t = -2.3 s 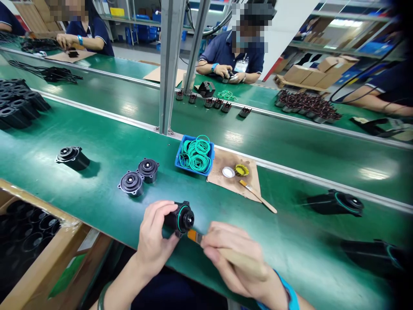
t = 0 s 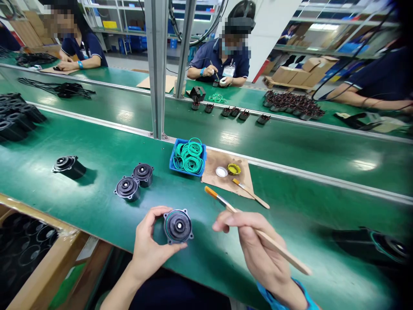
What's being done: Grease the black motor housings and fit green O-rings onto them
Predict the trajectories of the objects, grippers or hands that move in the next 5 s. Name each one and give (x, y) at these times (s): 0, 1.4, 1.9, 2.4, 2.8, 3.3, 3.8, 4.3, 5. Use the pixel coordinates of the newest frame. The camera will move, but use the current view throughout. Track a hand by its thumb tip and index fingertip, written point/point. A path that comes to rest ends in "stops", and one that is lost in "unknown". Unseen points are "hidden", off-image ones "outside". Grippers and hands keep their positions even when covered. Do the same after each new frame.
wooden-handled brush: (255, 229) hidden (209, 157) (178, 162) (200, 161) (191, 196) (192, 218) (194, 232) (217, 211)
black motor housing: (177, 226) (328, 197) stops
black motor housing: (128, 189) (128, 189) (166, 211) (169, 214) stops
green rubber O-ring: hidden hidden hidden hidden hidden (167, 209) (170, 217) stops
left hand: (184, 238)/(170, 213) (131, 202)/(103, 180) (161, 222)/(157, 196) (167, 224)/(160, 202) (168, 226)/(157, 201) (170, 227)/(161, 200) (169, 230)/(164, 217) (162, 224)/(167, 224) (178, 225)/(164, 203)
right hand: (241, 227)/(223, 227) (313, 167)/(353, 179) (201, 159)/(202, 163) (171, 166)/(172, 167) (188, 165)/(189, 168) (177, 205)/(184, 203) (177, 224)/(182, 225) (181, 230)/(181, 241) (213, 206)/(198, 217)

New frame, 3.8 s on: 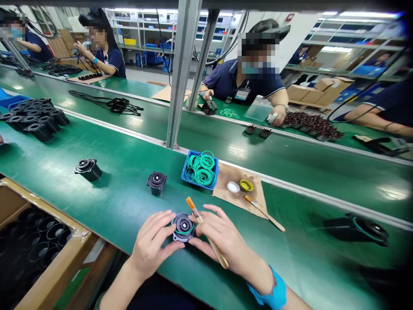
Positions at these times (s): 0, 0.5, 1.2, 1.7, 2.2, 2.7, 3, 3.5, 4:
wooden-handled brush: (206, 232) (208, 247) (236, 229) (219, 222) (220, 220) (230, 225) (224, 232) (218, 280) (270, 245)
black motor housing: (183, 227) (184, 228) (182, 227) (182, 226) (186, 235) (192, 240) (195, 241) (194, 235) (187, 236)
green rubber O-ring: (183, 228) (184, 230) (182, 227) (182, 227) (185, 235) (194, 243) (196, 243) (196, 233) (185, 234)
left hand: (181, 242)/(177, 228) (174, 235)/(179, 235) (189, 238)/(176, 213) (190, 240)/(177, 216) (195, 250)/(181, 220) (200, 250)/(186, 230) (200, 248)/(190, 230) (192, 239)/(191, 223) (195, 258)/(181, 220)
right hand: (191, 236)/(196, 238) (194, 243)/(194, 255) (233, 223)/(214, 233) (212, 217)/(208, 241) (210, 219)/(203, 236) (220, 220)/(218, 249) (211, 226)/(206, 245) (206, 267)/(207, 285) (256, 237)/(239, 235)

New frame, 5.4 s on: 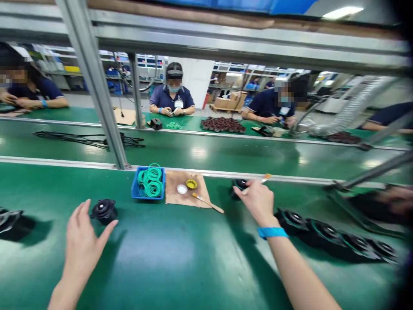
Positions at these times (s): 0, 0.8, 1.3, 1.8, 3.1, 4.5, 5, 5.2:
wooden-handled brush: (256, 185) (161, 164) (149, 215) (157, 241) (202, 176) (202, 183) (209, 182) (205, 183)
black motor housing: (105, 212) (137, 244) (137, 245) (135, 244) (135, 245) (139, 246) (140, 246) (144, 246)
green rubber O-ring: hidden (151, 172) (134, 241) (136, 245) (136, 243) (140, 245) (141, 245) (146, 245)
left hand: (114, 219)/(88, 198) (138, 261)/(130, 229) (146, 267)/(128, 231) (136, 259)/(132, 246) (139, 258)/(128, 221) (138, 257)/(131, 226) (137, 259)/(135, 232) (143, 261)/(137, 237)
right hand: (237, 186)/(245, 186) (156, 169)/(157, 170) (135, 228)/(142, 228) (139, 257)/(147, 252) (197, 167)/(196, 180) (197, 181)/(195, 184) (206, 181)/(203, 181) (206, 180)/(198, 183)

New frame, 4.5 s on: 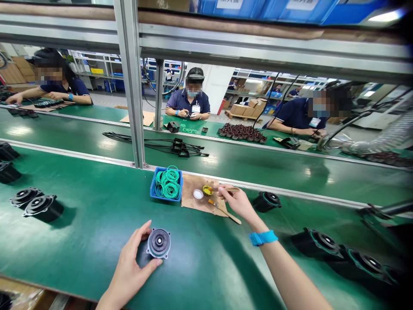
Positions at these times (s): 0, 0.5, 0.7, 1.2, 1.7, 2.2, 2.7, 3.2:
wooden-handled brush: (223, 189) (232, 190) (230, 190) (191, 233) (193, 222) (197, 227) (188, 250) (207, 257)
black motor housing: (158, 244) (159, 244) (163, 245) (165, 246) (166, 251) (168, 255) (167, 256) (165, 251)
green rubber O-ring: (159, 243) (159, 243) (164, 244) (164, 244) (166, 249) (171, 255) (169, 255) (165, 248)
left hand: (156, 254)/(151, 222) (155, 256)/(154, 229) (160, 259)/(156, 234) (162, 260)/(157, 234) (162, 263)/(160, 236) (166, 263)/(163, 243) (165, 260)/(164, 242) (164, 264)/(158, 238)
right hand: (218, 187)/(214, 190) (229, 188)/(224, 188) (232, 187)/(221, 189) (190, 223)/(184, 237) (188, 216)/(183, 228) (189, 224)/(187, 241) (175, 250)/(171, 259) (197, 256)/(186, 263)

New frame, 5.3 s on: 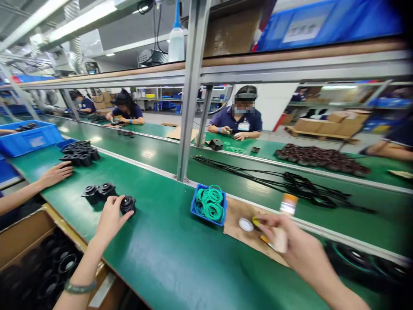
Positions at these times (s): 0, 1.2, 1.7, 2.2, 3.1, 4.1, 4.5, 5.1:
wooden-handled brush: (283, 224) (234, 188) (220, 218) (218, 242) (220, 266) (261, 262) (235, 260) (229, 255)
black motor housing: (127, 205) (192, 255) (192, 256) (193, 256) (194, 255) (190, 260) (190, 261) (191, 266)
green rubber O-ring: hidden (217, 194) (202, 240) (194, 256) (194, 257) (191, 259) (191, 261) (192, 265)
left hand: (133, 208)/(129, 198) (193, 267)/(193, 241) (193, 270)/(188, 235) (197, 274)/(190, 242) (194, 274)/(187, 253) (193, 280)/(181, 233) (193, 274)/(187, 248) (193, 277)/(189, 250)
right hand: (252, 220)/(256, 225) (223, 190)/(227, 193) (207, 222)/(215, 224) (202, 247)/(210, 252) (203, 271)/(205, 269) (254, 256)/(228, 234) (228, 247)/(222, 265) (219, 248)/(220, 274)

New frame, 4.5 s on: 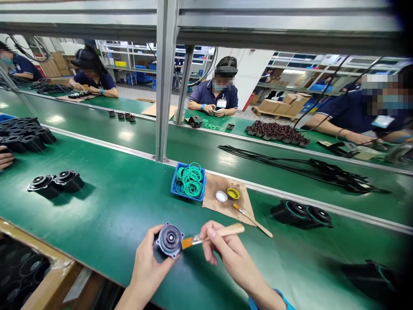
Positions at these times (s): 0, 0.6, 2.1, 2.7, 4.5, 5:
wooden-handled brush: (213, 235) (207, 231) (207, 253) (214, 275) hidden (199, 171)
black motor housing: (169, 240) (170, 245) (182, 253) (179, 244) hidden hidden
black motor housing: (68, 182) (68, 182) (68, 182) (68, 182) (77, 183) (163, 229)
black motor housing: (44, 186) (44, 186) (44, 186) (44, 186) hidden (141, 217)
green rubber O-ring: (170, 239) (172, 243) (185, 254) (183, 243) hidden hidden
left hand: (173, 251)/(166, 229) (172, 254)/(168, 230) (176, 257)/(181, 240) (175, 252)/(176, 233) (85, 187)/(79, 173) (164, 239)/(159, 211)
right hand: (206, 225)/(200, 240) (197, 226)/(198, 249) (190, 250)/(192, 262) (207, 276)/(207, 285) unknown

